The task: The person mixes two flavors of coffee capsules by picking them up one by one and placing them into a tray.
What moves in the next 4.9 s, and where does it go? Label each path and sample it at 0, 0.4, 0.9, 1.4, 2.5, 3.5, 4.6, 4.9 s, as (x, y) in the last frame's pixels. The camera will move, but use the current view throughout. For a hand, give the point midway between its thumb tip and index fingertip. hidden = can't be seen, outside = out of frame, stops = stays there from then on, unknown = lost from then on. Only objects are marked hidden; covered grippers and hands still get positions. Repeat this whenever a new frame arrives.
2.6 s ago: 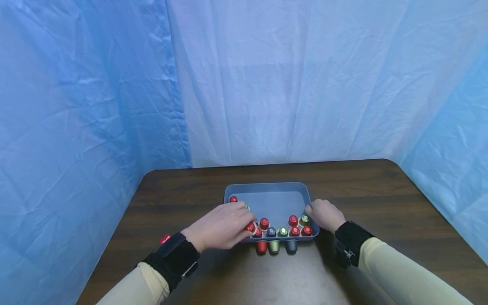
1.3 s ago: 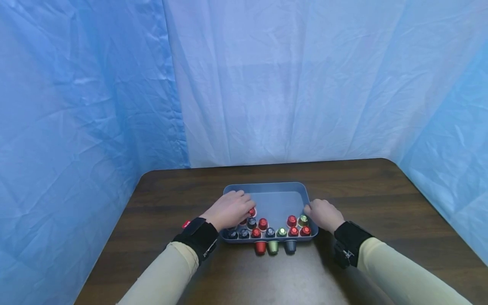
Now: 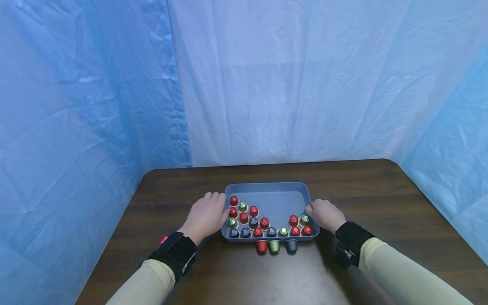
black coffee capsule: (291, 247) (291, 247) (291, 247) (291, 247) (291, 247) (290, 254) (289, 258) (290, 262)
left hand: (226, 209) (223, 220) stops
right hand: (306, 214) (305, 214) (304, 212) (308, 204) (288, 250) (288, 256) (285, 262) (290, 263)

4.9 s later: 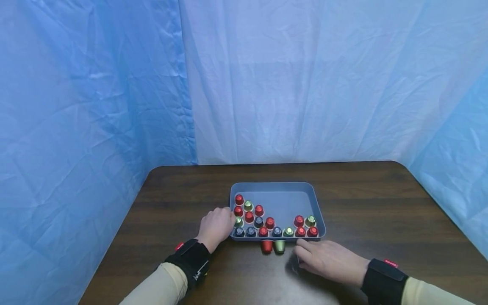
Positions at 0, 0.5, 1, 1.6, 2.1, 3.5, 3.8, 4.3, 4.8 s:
black coffee capsule: (296, 262) (299, 258) (300, 251) (292, 224) (285, 218) stops
right hand: (295, 264) (295, 264) (295, 256) (289, 229) (280, 223) (276, 220) (276, 224) (273, 246) (273, 255)

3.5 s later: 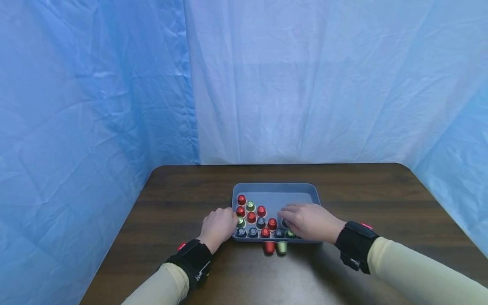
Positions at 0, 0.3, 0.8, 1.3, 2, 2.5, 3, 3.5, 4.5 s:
green coffee capsule: (282, 248) (282, 248) (282, 248) hidden hidden hidden hidden (282, 259) (281, 267)
right hand: (278, 221) (278, 225) (275, 247) (275, 256) (276, 256) (276, 257) (278, 254) (277, 256) (281, 266)

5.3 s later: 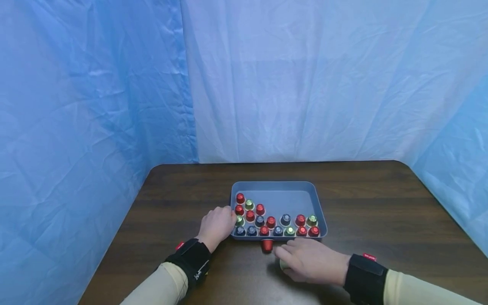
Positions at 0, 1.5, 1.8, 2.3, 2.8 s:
green coffee capsule: (283, 264) (286, 216) (283, 211) (275, 212) (273, 214)
right hand: (278, 267) (280, 221) (277, 217) (271, 216) (272, 222)

